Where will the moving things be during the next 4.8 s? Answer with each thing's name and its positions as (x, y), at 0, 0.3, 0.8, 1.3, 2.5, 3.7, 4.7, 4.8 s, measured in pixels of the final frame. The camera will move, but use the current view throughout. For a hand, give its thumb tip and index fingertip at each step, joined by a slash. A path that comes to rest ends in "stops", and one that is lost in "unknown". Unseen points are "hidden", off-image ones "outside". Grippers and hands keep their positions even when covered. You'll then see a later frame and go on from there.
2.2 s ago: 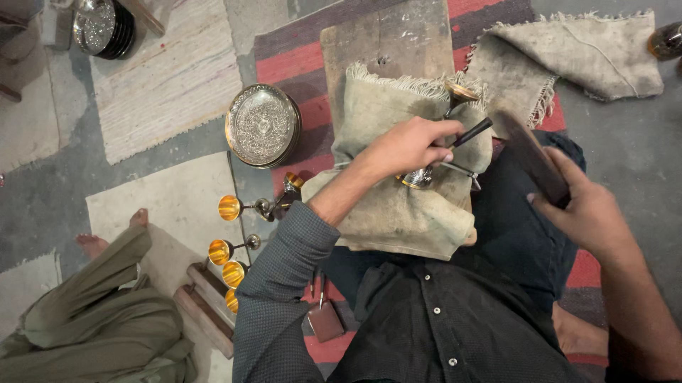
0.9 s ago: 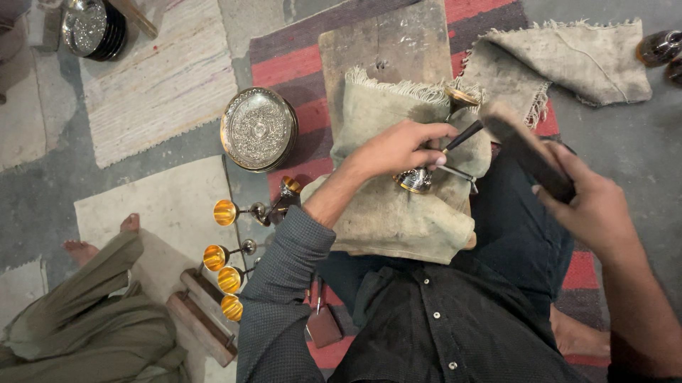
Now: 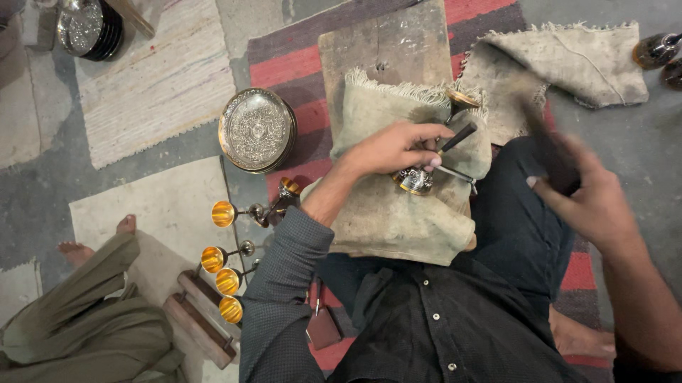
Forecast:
wooden striking stick: (547, 138) (563, 124) (522, 144) (554, 124) (556, 133) (608, 123) (541, 154) (610, 131)
left hand: (437, 159)/(455, 137) (436, 158)/(454, 142) (436, 156)/(451, 134) (433, 156)/(447, 135) (447, 177)/(454, 144) stops
right hand: (535, 185)/(558, 137) (535, 181)/(561, 149) (541, 184)/(549, 135) (543, 171)/(570, 122) (537, 179)/(572, 145) (553, 169)/(575, 164) (554, 188)/(569, 163) (553, 179)/(578, 173)

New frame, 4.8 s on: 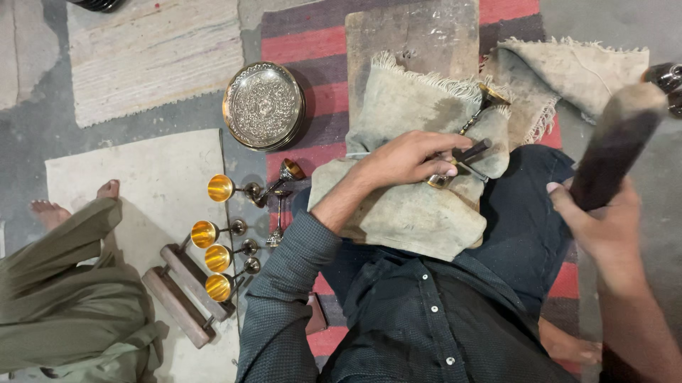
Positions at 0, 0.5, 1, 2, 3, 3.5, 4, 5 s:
wooden striking stick: (615, 149) (538, 170) (554, 170) (621, 179) (550, 178) (551, 146) (578, 146) (538, 143)
right hand: (555, 189)/(579, 186) (551, 208)/(565, 178) (548, 200)/(572, 182) (556, 191)/(573, 194) (536, 220)/(568, 182) (550, 186)/(578, 157) (552, 177)/(582, 151) (543, 180)/(564, 150)

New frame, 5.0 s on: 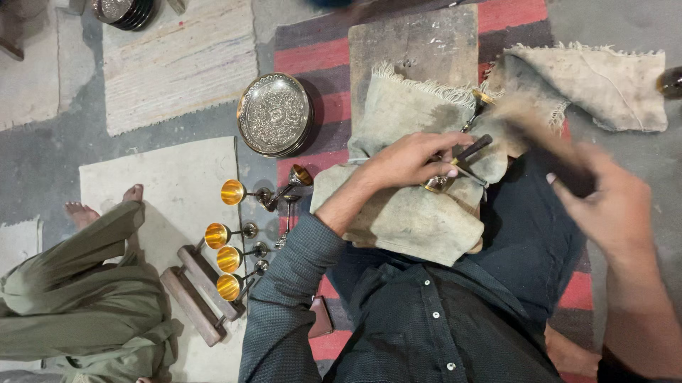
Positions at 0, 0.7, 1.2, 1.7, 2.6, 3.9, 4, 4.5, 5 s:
wooden striking stick: (547, 149) (551, 160) (621, 179) (573, 177) (567, 164) (567, 124) (546, 126) (586, 118) (553, 136)
dark metal engraving chisel: (472, 149) (472, 144) (482, 155) (483, 154) (462, 132) (471, 140) stops
left hand: (456, 174)/(473, 138) (459, 171)/(472, 137) (465, 177)/(478, 151) (463, 174)/(479, 148) (458, 159)/(456, 128) (462, 164)/(467, 133) stops
right hand: (552, 186)/(574, 156) (571, 204)/(591, 167) (564, 204)/(597, 178) (539, 204)/(568, 179) (548, 208)/(578, 173) (550, 157)/(580, 124) (556, 162)/(575, 123) (560, 157)/(589, 115) (547, 168)/(569, 132)

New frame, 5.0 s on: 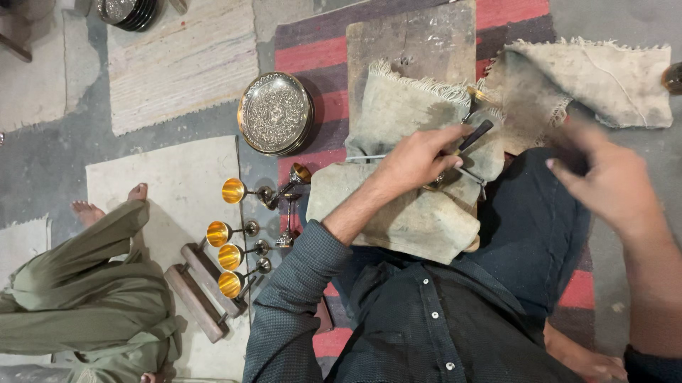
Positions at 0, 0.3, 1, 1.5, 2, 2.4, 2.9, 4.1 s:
wooden striking stick: (554, 133) (571, 127) (615, 115) (624, 113) (600, 123) (624, 130) (612, 125) (548, 64)
dark metal engraving chisel: (473, 136) (474, 137) (476, 138) (478, 139) (478, 139) (478, 139) (478, 138) (396, 138)
left hand: (462, 164)/(471, 128) (462, 166)/(471, 127) (464, 165)/(475, 127) (465, 165)/(477, 129) (462, 165)/(475, 129) (464, 165)/(476, 129) (464, 163)/(476, 128) (401, 165)/(398, 135)
right hand: (548, 165)/(570, 129) (554, 163)/(580, 129) (547, 161)/(576, 142) (566, 150)/(597, 134) (562, 156)/(589, 141) (563, 155)/(582, 147) (568, 155)/(596, 143) (501, 115)/(526, 90)

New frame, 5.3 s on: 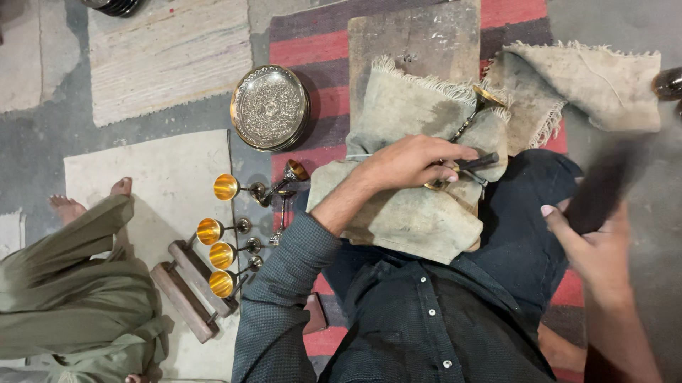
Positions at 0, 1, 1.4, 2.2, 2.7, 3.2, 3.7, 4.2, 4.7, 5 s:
wooden striking stick: (605, 186) (575, 179) (542, 153) (571, 188) (565, 163) (585, 145) (545, 146) (581, 121) (538, 133) (549, 114)
dark metal engraving chisel: (476, 163) (460, 150) (463, 151) (462, 160) (466, 157) (460, 154) (458, 149) (454, 146) (449, 146) (447, 142)
left hand: (456, 178)/(478, 154) (448, 170)/(460, 140) (452, 171)/(465, 140) (447, 176)/(467, 150) (449, 176)/(470, 149) (445, 171)/(467, 148) (444, 172)/(462, 146) (442, 170)/(458, 144) stops
right hand: (551, 204)/(584, 181) (570, 207)/(602, 182) (581, 194)/(587, 149) (570, 216)/(597, 186) (574, 202)/(596, 149) (572, 183)/(604, 130) (586, 189)/(583, 133) (567, 158)/(596, 106) (587, 159)/(579, 114) (562, 149)/(569, 102)

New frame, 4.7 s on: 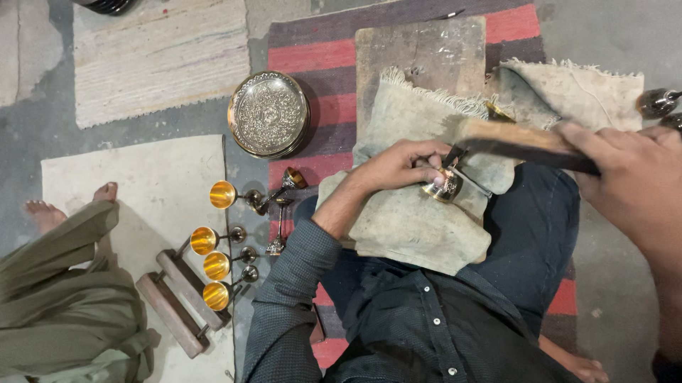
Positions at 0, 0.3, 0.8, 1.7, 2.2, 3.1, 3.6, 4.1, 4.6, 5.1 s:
wooden striking stick: (536, 147) (548, 129) (559, 109) (556, 115) (454, 102) (586, 119) (564, 115) (531, 147) (525, 145) (519, 144)
dark metal engraving chisel: (450, 157) (448, 153) (444, 151) (439, 148) (391, 141) (444, 152) (443, 152) (441, 151) stops
left hand: (441, 180)/(457, 154) (439, 178)/(454, 153) (438, 175)/(449, 153) (435, 173)/(444, 156) (398, 163)/(401, 143) (437, 180)/(447, 159) (438, 178)/(449, 158) (438, 177)/(451, 157) (434, 174)/(446, 155) (431, 173)/(442, 152)
right hand: (583, 172)/(576, 130) (560, 163)/(568, 118) (556, 150)/(576, 100) (553, 149)/(565, 103) (471, 129)/(490, 98) (556, 165)/(583, 121) (563, 171)/(575, 117) (565, 170)/(560, 119) (556, 175)/(551, 122) (542, 165)/(541, 117)

